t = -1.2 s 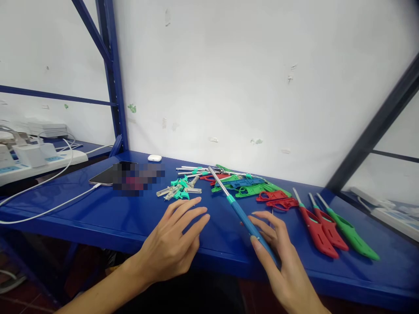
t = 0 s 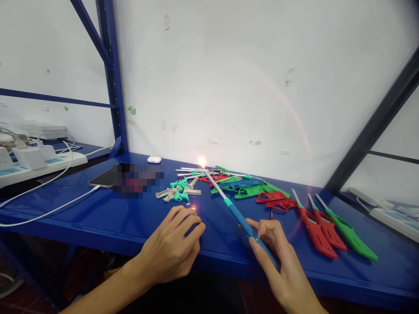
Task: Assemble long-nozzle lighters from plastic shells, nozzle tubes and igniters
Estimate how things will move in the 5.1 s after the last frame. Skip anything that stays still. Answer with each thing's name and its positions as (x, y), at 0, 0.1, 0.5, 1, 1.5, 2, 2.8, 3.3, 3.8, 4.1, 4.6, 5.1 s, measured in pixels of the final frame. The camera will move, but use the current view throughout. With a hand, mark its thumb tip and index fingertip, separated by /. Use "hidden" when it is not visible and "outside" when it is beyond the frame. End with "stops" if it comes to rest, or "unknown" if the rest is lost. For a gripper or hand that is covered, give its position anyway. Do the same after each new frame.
blue long-nozzle lighter: (240, 217) (240, 217) (240, 216) (238, 218) (219, 236) (210, 229) (212, 229) (213, 235) (213, 236) (214, 237) (211, 234) (211, 234)
small screwdriver with red and clear handle: (272, 215) (272, 215) (272, 215) (272, 215) (272, 215) (272, 215) (272, 215) (272, 215) (272, 215) (272, 215) (272, 215) (296, 224)
left hand: (196, 232)/(206, 231) (196, 233)/(206, 231) (197, 232)/(207, 230) (197, 233)/(207, 230) (205, 247)/(226, 246) (195, 226)/(207, 219) (194, 224)/(201, 213) (188, 227)/(205, 221) (188, 232)/(207, 224) (197, 233)/(212, 226) (193, 201)/(197, 203) (194, 196)/(193, 205)
right hand: (253, 240)/(257, 242) (254, 239)/(256, 238) (253, 240)/(248, 226) (251, 244)/(247, 218) (250, 262)/(242, 235) (245, 242)/(236, 232) (249, 229)/(239, 227) (244, 243)/(237, 235) (250, 243)/(241, 237) (245, 243)/(239, 236) (273, 215)/(269, 215) (282, 218)/(282, 233)

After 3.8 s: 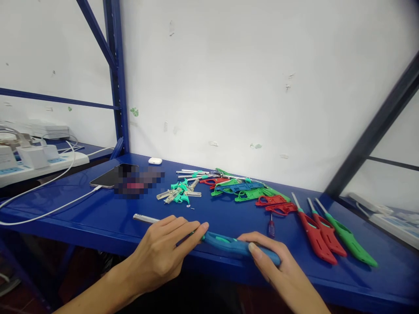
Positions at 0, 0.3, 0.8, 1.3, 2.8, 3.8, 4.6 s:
blue long-nozzle lighter: (213, 239) (214, 240) (211, 237) (211, 237) (212, 210) (226, 229) (226, 229)
small screwdriver with red and clear handle: (271, 225) (271, 225) (271, 225) (298, 227) (319, 230) (383, 237) hidden
left hand: (188, 234)/(207, 227) (197, 235)/(212, 228) (193, 203)/(198, 205) (194, 198)/(193, 208) (202, 199)/(211, 200) (239, 214)/(242, 221) (240, 212)/(245, 215)
right hand: (250, 246)/(241, 240) (244, 246)/(239, 239) (273, 219)/(269, 219) (282, 222)/(282, 237) (288, 234)/(276, 224) (358, 240)/(329, 236) (306, 205)/(282, 211)

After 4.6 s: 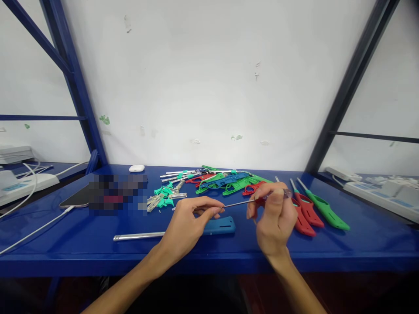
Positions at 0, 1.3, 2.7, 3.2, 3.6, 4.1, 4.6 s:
blue long-nozzle lighter: (208, 227) (208, 227) (184, 232) stops
small screwdriver with red and clear handle: (258, 200) (252, 196) (240, 193) (243, 193) (242, 192) (246, 198) (240, 197)
left hand: (220, 207)/(226, 209) (235, 217)/(243, 203) (226, 217)/(236, 220) (227, 215)/(236, 221) (227, 215)/(236, 220) (228, 215)/(236, 219) (232, 215)/(239, 219)
right hand: (274, 190)/(256, 199) (249, 186)/(246, 197) (233, 186)/(233, 199) (234, 188)/(237, 203) (233, 187)/(236, 203) (251, 187)/(237, 181) (240, 187)/(233, 172)

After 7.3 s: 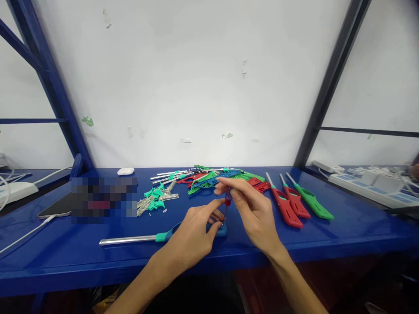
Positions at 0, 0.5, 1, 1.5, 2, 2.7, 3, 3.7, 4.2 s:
small screwdriver with red and clear handle: (228, 201) (231, 197) (229, 199) (221, 196) (223, 201) (221, 204) (224, 204) (248, 192) (234, 203)
left hand: (219, 222)/(229, 217) (218, 222)/(229, 212) (217, 221)/(228, 215) (218, 225)/(229, 219) (218, 223)/(230, 212) (218, 223)/(229, 220) (218, 222)/(230, 217) (217, 222)/(228, 213) (163, 248)/(173, 219)
right hand: (232, 192)/(218, 181) (227, 194)/(223, 189) (230, 194)/(221, 192) (224, 200)/(223, 190) (232, 192)/(222, 182) (229, 194)/(218, 186) (229, 198)/(221, 188) (258, 183)/(260, 174) (242, 202)/(239, 199)

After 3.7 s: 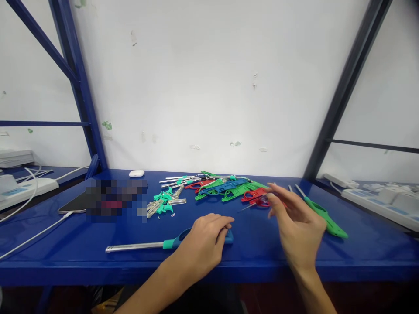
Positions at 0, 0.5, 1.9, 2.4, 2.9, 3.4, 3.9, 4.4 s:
blue long-nozzle lighter: (181, 239) (178, 246) hidden hidden (201, 268) (224, 210) (222, 213) (218, 214)
small screwdriver with red and clear handle: (259, 202) (243, 212) stops
left hand: (225, 230)/(236, 222) (172, 252)/(181, 224) unknown
right hand: (269, 194)/(270, 184) (250, 211)/(248, 208) (213, 261)/(205, 264) (213, 259)/(206, 263) outside/(202, 259) (230, 228)/(227, 202) (229, 219)/(227, 196) (229, 219)/(226, 200)

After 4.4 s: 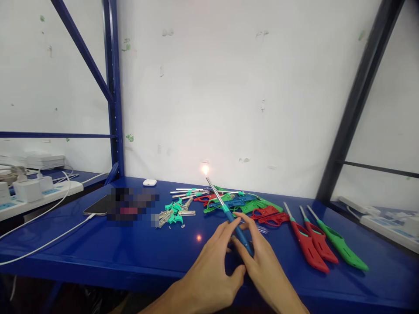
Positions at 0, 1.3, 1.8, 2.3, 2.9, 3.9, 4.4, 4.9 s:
blue long-nozzle lighter: (234, 223) (357, 217) (365, 248) (353, 245) stops
red plastic lighter shell half: (265, 213) (265, 213) (265, 213) (265, 213) (267, 213) (235, 245) stops
metal nozzle tube with teal collar and wired igniter: hidden hidden hidden hidden hidden hidden (195, 190) (203, 170)
left hand: (239, 268)/(243, 220) (238, 265)/(246, 232) (239, 261)/(249, 244) (230, 267)/(252, 255) (228, 267)/(252, 263) (174, 196)/(180, 200) (170, 193)/(176, 199) (169, 194)/(175, 199)
right hand: (238, 235)/(235, 215) (349, 228)/(355, 215) (347, 229)/(344, 223) (281, 225)/(262, 209) (268, 220)/(260, 210) (216, 198)/(213, 198) (207, 193)/(206, 187) unknown

